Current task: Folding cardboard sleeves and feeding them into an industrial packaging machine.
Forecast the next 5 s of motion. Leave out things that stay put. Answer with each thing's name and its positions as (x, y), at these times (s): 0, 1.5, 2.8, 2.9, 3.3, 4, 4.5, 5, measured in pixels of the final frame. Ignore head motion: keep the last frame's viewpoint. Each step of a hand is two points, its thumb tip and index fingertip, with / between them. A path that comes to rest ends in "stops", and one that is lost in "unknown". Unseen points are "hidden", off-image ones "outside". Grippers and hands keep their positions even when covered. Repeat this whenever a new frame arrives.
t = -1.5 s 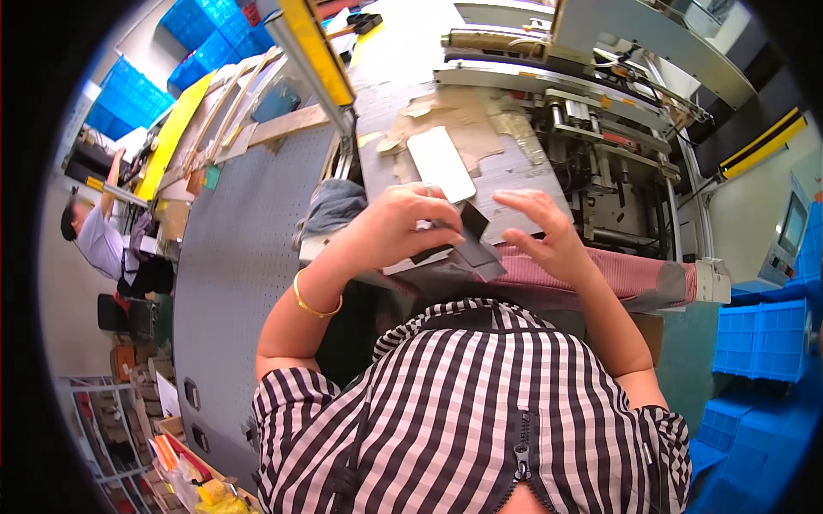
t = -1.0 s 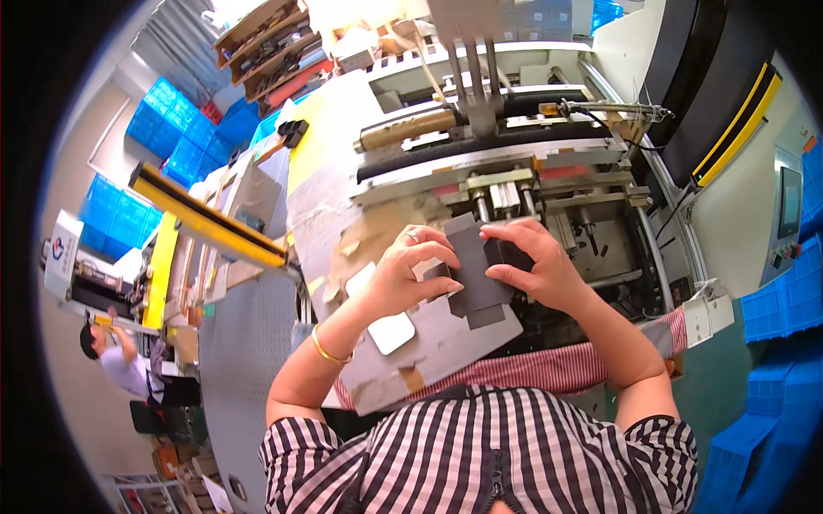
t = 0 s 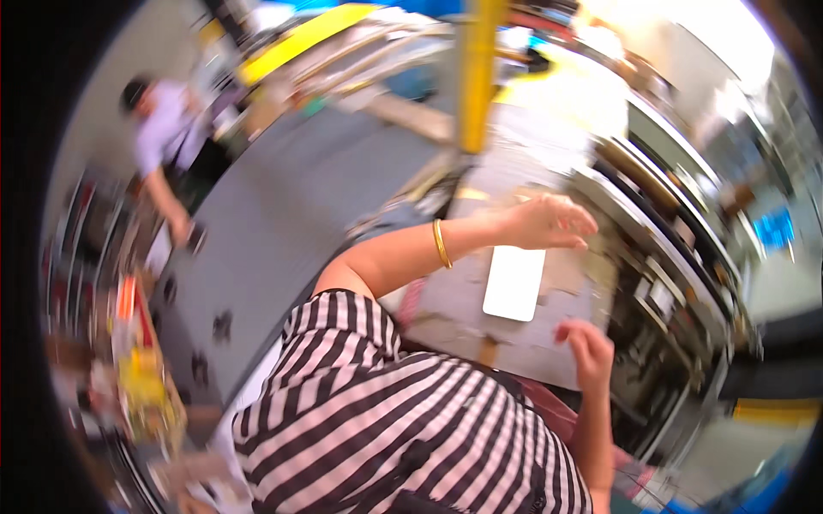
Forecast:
black cardboard sleeve: (221, 326) (380, 335) (731, 217) (726, 216) hidden hidden hidden hidden
black cardboard sleeve: (199, 370) (199, 370) (199, 370) (199, 370) (199, 370) (215, 299) (341, 335) (614, 402)
left hand: (580, 248)/(593, 229) (420, 316)/(421, 302) (734, 213)/(748, 178) (715, 220)/(728, 172) (400, 198)/(401, 197) (244, 312)/(244, 313) (388, 307)/(391, 292) (564, 352)/(577, 340)
right hand: (571, 333)/(562, 330) (458, 302)/(449, 274) (750, 219)/(759, 203) (767, 237)/(766, 222) (461, 373)/(455, 358) (289, 342)/(287, 329) (430, 317)/(432, 282) (594, 369)/(613, 341)

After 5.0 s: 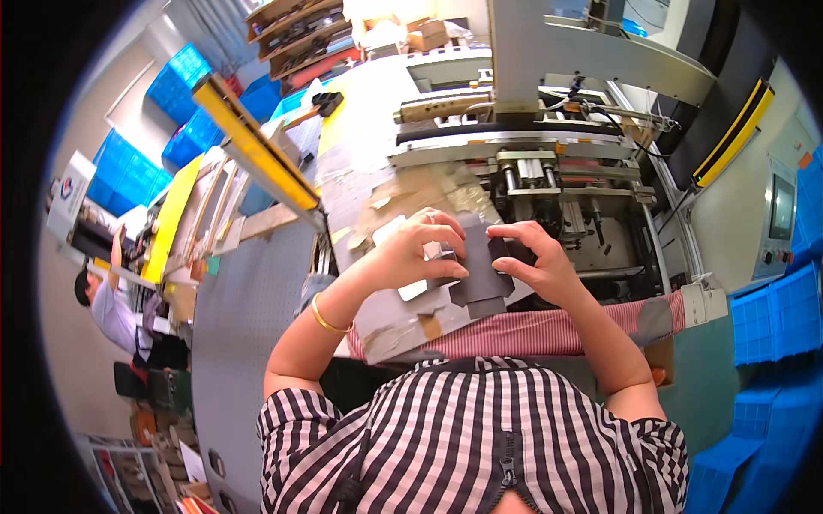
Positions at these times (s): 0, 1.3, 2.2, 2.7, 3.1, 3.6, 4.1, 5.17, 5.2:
black cardboard sleeve: outside outside (266, 423) (319, 355) (463, 280) (514, 128) (519, 66) hidden hidden
black cardboard sleeve: hidden outside outside outside hidden hidden hidden (265, 467) (264, 461)
left hand: (461, 274)/(461, 258) (356, 216)/(346, 227) (274, 426)/(276, 424) (355, 339)/(349, 327) (453, 288)/(453, 276) (496, 144)/(496, 114) (518, 78)/(489, 32) (285, 466)/(284, 467) (282, 462)/(283, 463)
right hand: (498, 264)/(493, 232) (446, 322)/(435, 319) (306, 428)/(300, 425) (384, 322)/(366, 302) (483, 275)/(476, 242) (526, 137)/(526, 104) (558, 37)/(554, 22) (302, 429)/(301, 426) (302, 431)/(301, 428)

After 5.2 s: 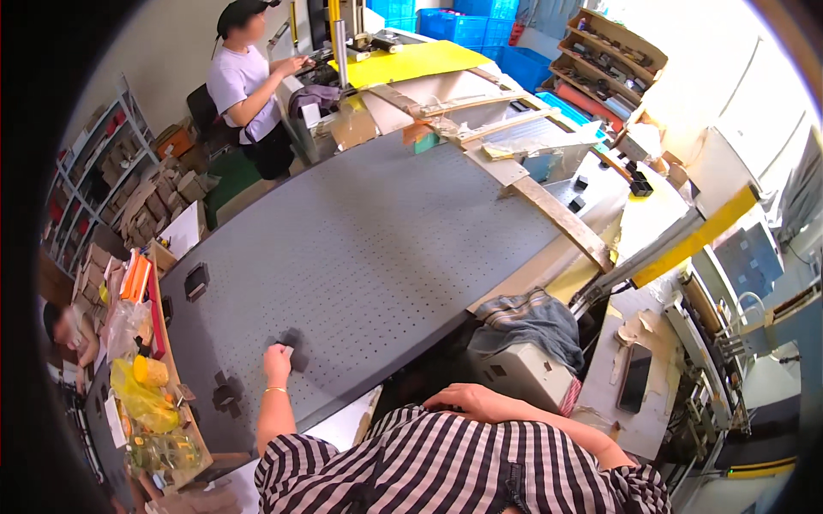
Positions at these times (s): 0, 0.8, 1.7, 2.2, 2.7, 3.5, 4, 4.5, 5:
black cardboard sleeve: (292, 348) (704, 477) (754, 346) hidden hidden hidden hidden hidden hidden
black cardboard sleeve: (228, 393) (228, 393) (228, 393) (228, 393) (268, 357) (514, 375) (675, 444) (726, 393) (753, 343)
left hand: (288, 349)/(287, 350) (661, 440)/(664, 436) (749, 334)/(759, 310) (675, 358)/(682, 346) (288, 354)/(278, 349) (509, 342)/(502, 332) (664, 435)/(666, 428) (704, 383)/(719, 372) (755, 339)/(769, 309)
right hand: (440, 413)/(429, 402) (649, 449)/(654, 432) (755, 343)/(760, 333) (646, 420)/(643, 414) (497, 421)/(486, 409) (572, 361)/(565, 339) (658, 438)/(663, 420) (717, 395)/(733, 378) (772, 341)/(777, 332)

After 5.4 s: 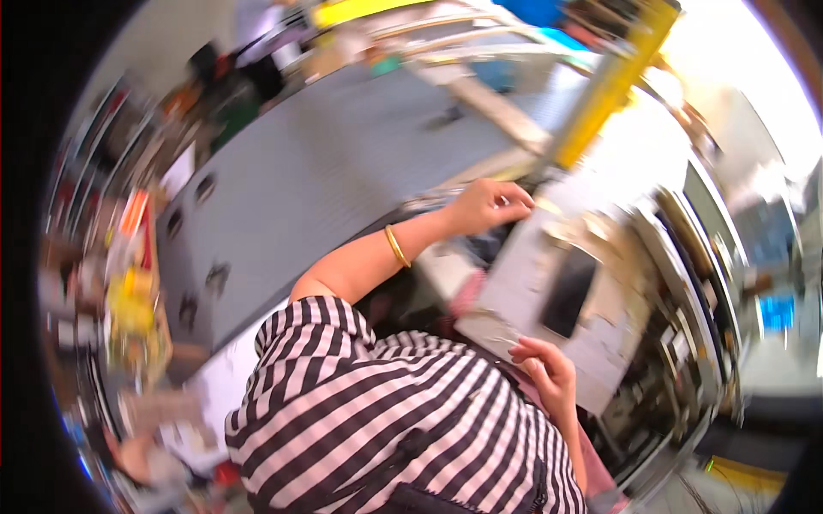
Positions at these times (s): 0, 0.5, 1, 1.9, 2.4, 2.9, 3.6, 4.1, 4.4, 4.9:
black cardboard sleeve: (216, 279) (222, 264) (262, 245) (676, 407) (738, 303) hidden hidden hidden hidden hidden
black cardboard sleeve: (188, 311) (188, 311) (188, 311) hidden hidden hidden (229, 261) (262, 206) (365, 276) (680, 430)
left hand: (525, 212)/(529, 207) (247, 274)/(239, 265) (286, 227)/(288, 226) (630, 371)/(655, 369) (736, 282)/(750, 267) (697, 305)/(724, 277) (246, 278)/(239, 270) (302, 217)/(306, 219) (457, 271)/(463, 259) (607, 369)/(616, 364)
right hand: (526, 361)/(522, 340) (342, 288)/(335, 276) (355, 301)/(340, 286) (637, 382)/(663, 358) (738, 305)/(748, 294) (710, 329)/(701, 321) (360, 299)/(353, 288) (354, 305)/(349, 286) (505, 300)/(516, 266) (614, 383)/(631, 361)

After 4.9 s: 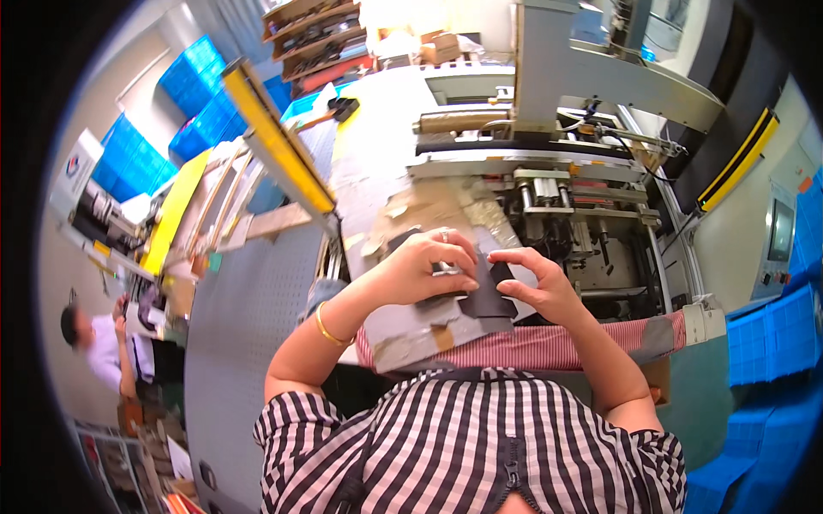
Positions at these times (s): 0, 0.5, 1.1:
black cardboard sleeve: (481, 280) (544, 117) hidden
left hand: (470, 290)/(472, 279) (514, 150)/(517, 121) (503, 149)/(497, 108)
right hand: (501, 287)/(495, 257) (544, 148)/(548, 117) (539, 141)/(530, 154)

